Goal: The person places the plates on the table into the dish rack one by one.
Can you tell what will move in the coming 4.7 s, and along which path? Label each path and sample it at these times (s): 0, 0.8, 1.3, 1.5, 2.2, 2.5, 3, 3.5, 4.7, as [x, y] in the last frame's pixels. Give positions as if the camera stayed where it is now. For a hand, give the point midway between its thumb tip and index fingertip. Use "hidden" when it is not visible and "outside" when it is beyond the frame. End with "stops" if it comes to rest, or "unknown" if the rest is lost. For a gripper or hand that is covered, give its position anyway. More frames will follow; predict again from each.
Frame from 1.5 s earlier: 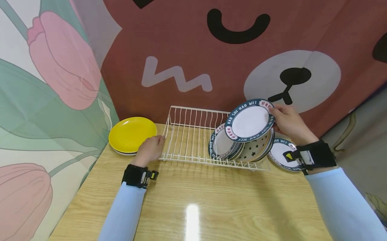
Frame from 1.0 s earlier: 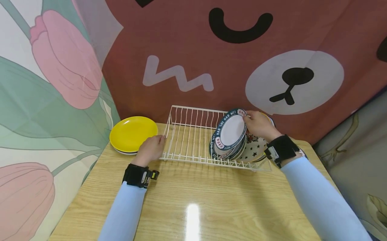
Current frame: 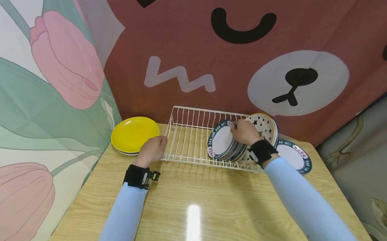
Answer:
right hand: [234, 128] [237, 122] [259, 116] [275, 116] [314, 132] [323, 141] [321, 161] [306, 169] [310, 174]

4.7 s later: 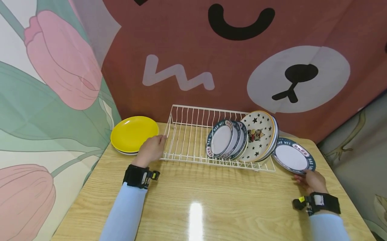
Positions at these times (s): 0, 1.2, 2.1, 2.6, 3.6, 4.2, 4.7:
small white plate with blue lettered rim: [294, 157] [302, 159] [305, 151] [311, 138] [253, 121] [226, 127] hidden
right hand: [311, 171] [324, 169] unknown

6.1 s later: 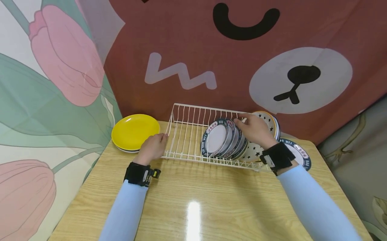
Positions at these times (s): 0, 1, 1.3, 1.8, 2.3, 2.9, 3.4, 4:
right hand: [238, 117] [302, 126] [312, 138] [317, 161] [304, 170] [298, 170] [300, 171] [308, 170]

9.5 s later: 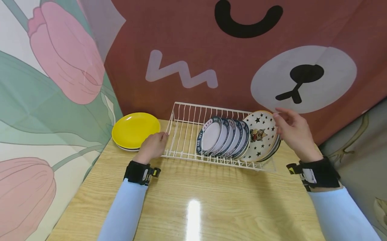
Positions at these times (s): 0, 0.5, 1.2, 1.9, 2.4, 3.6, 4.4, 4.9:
yellow plate: [136, 130] [136, 130] [136, 130] [136, 130] [136, 130] [137, 131] [132, 131] [136, 116]
left hand: [169, 139] [169, 138] [170, 137] [171, 137] [170, 137] [136, 134] [114, 139] [119, 121]
right hand: [277, 111] [294, 131] [274, 147] stops

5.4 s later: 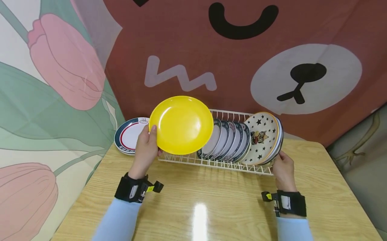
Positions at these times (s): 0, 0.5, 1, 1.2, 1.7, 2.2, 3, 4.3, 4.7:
yellow plate: [181, 125] [214, 144] [220, 150] [220, 149] [218, 148] [218, 147] [218, 148] [234, 132] [219, 124]
left hand: [159, 127] [190, 141] [197, 145] [196, 144] [195, 142] [194, 142] [192, 138] [167, 143] [166, 143]
right hand: [276, 149] [276, 150] [276, 149] [276, 149] [294, 142] [249, 144] [246, 146] [259, 132] [235, 114]

